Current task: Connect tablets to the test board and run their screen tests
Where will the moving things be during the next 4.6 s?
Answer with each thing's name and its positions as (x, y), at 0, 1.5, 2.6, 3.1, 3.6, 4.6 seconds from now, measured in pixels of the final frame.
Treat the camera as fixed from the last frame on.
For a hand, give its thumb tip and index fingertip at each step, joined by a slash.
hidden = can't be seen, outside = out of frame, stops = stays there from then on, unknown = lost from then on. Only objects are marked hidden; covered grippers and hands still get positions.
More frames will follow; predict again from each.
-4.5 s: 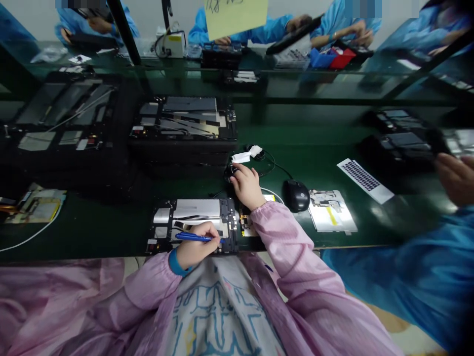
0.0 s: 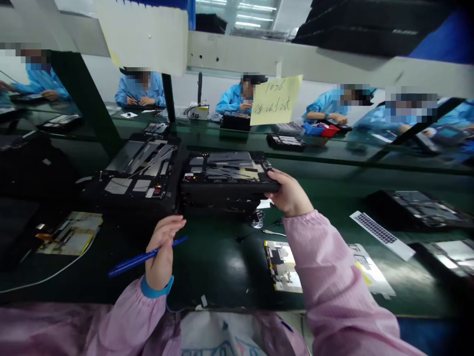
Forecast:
blue pen: (146, 257) hidden (176, 269) (166, 287) (239, 259) (288, 237)
black tablet screen assembly: (228, 171) (224, 273) (243, 298) (233, 272) (238, 272) (260, 275)
right hand: (269, 174)/(269, 172) (246, 274)/(248, 275) (310, 241)/(287, 250) (279, 274)/(264, 254) (292, 257)/(291, 244) (283, 268)/(283, 253)

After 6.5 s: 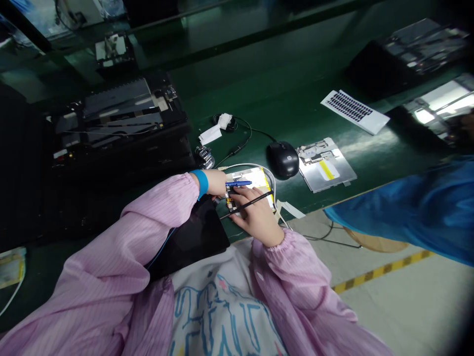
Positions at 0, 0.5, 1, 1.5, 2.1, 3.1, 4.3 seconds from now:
blue pen: (238, 184) (238, 184) (238, 186) (239, 186) (249, 180) (237, 188) hidden
left hand: (219, 196)/(216, 198) (219, 196)/(216, 198) (221, 197)/(216, 197) (222, 196)/(217, 197) (252, 203)/(245, 208) (225, 197)/(223, 201) unknown
right hand: (230, 213)/(229, 197) (230, 213)/(229, 198) (229, 215)/(226, 198) (228, 216)/(223, 199) (256, 202)/(253, 201) (238, 213)/(232, 203) (224, 199)/(221, 190)

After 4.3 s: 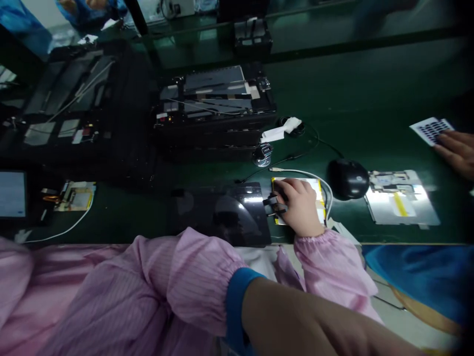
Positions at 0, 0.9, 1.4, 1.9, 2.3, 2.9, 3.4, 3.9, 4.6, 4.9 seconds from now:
blue pen: hidden hidden hidden (187, 157) (167, 194) (174, 189) (174, 186) (168, 185) (159, 183) (159, 183)
black tablet screen assembly: (221, 214) (221, 214) (221, 214) (221, 214) (219, 217) (220, 217) (223, 220) (219, 221) (213, 223) (218, 217)
clear protective film: hidden hidden hidden hidden hidden hidden hidden hidden (202, 225) (228, 219)
right hand: (277, 192)/(275, 183) (286, 189)/(287, 187) (285, 192)/(290, 182) (247, 224)/(256, 190) (227, 238)/(224, 212) (218, 250)/(213, 225) (214, 249)/(195, 239) (212, 249)/(193, 227) (173, 194)/(175, 199) (218, 213)/(217, 214)

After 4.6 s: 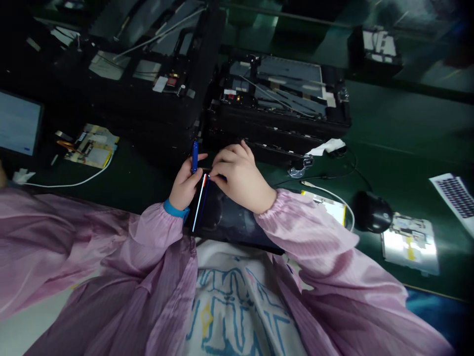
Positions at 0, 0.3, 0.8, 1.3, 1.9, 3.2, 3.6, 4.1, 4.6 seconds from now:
blue pen: (195, 158) (195, 159) (195, 152) (196, 151) (201, 152) (202, 152) (200, 150) (199, 149) (202, 153)
black tablet screen assembly: (236, 215) (243, 210) (249, 208) (245, 207) (245, 210) (247, 213) (245, 209) (247, 206) (250, 210)
clear protective film: (236, 215) (280, 217) (386, 244) (258, 232) (305, 220) (380, 215) (282, 224) (259, 230) hidden
left hand: (203, 167)/(205, 156) (209, 171)/(211, 160) (210, 163)/(211, 155) (212, 159)/(212, 157) (215, 162)/(214, 158) (215, 164)/(215, 162) (214, 161)/(213, 157) (215, 161)/(211, 157) (202, 157)/(213, 160)
right hand: (211, 174)/(210, 180) (268, 207)/(266, 208) (401, 230)/(417, 232) (234, 296)/(213, 258) (339, 197)/(325, 189) outside/(436, 173) (278, 269)/(289, 237) (225, 343)/(204, 283) (228, 233)/(222, 213)

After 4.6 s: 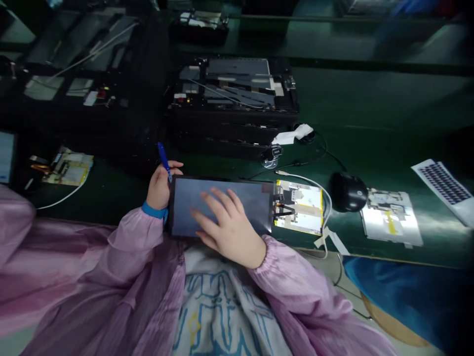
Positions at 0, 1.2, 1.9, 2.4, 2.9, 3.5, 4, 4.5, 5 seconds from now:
blue pen: (164, 161) (166, 159) (167, 159) (167, 159) (165, 157) (164, 156) (168, 150) stops
white USB cable: (327, 194) (327, 194) (327, 194) (327, 194) (327, 194) (332, 199) (338, 200) stops
left hand: (162, 165)/(180, 166) (180, 172)/(181, 165) (181, 172)/(183, 165) (181, 171)/(182, 165) (182, 171)/(180, 163) (184, 171)/(177, 160) (189, 169)/(179, 157) stops
right hand: (199, 234)/(189, 215) (248, 240)/(255, 202) (231, 243)/(234, 239) (231, 242)/(229, 235) (285, 193)/(281, 189) (287, 203)/(286, 202) (285, 206)/(285, 206) (286, 209)/(284, 209) (282, 207)/(276, 207)

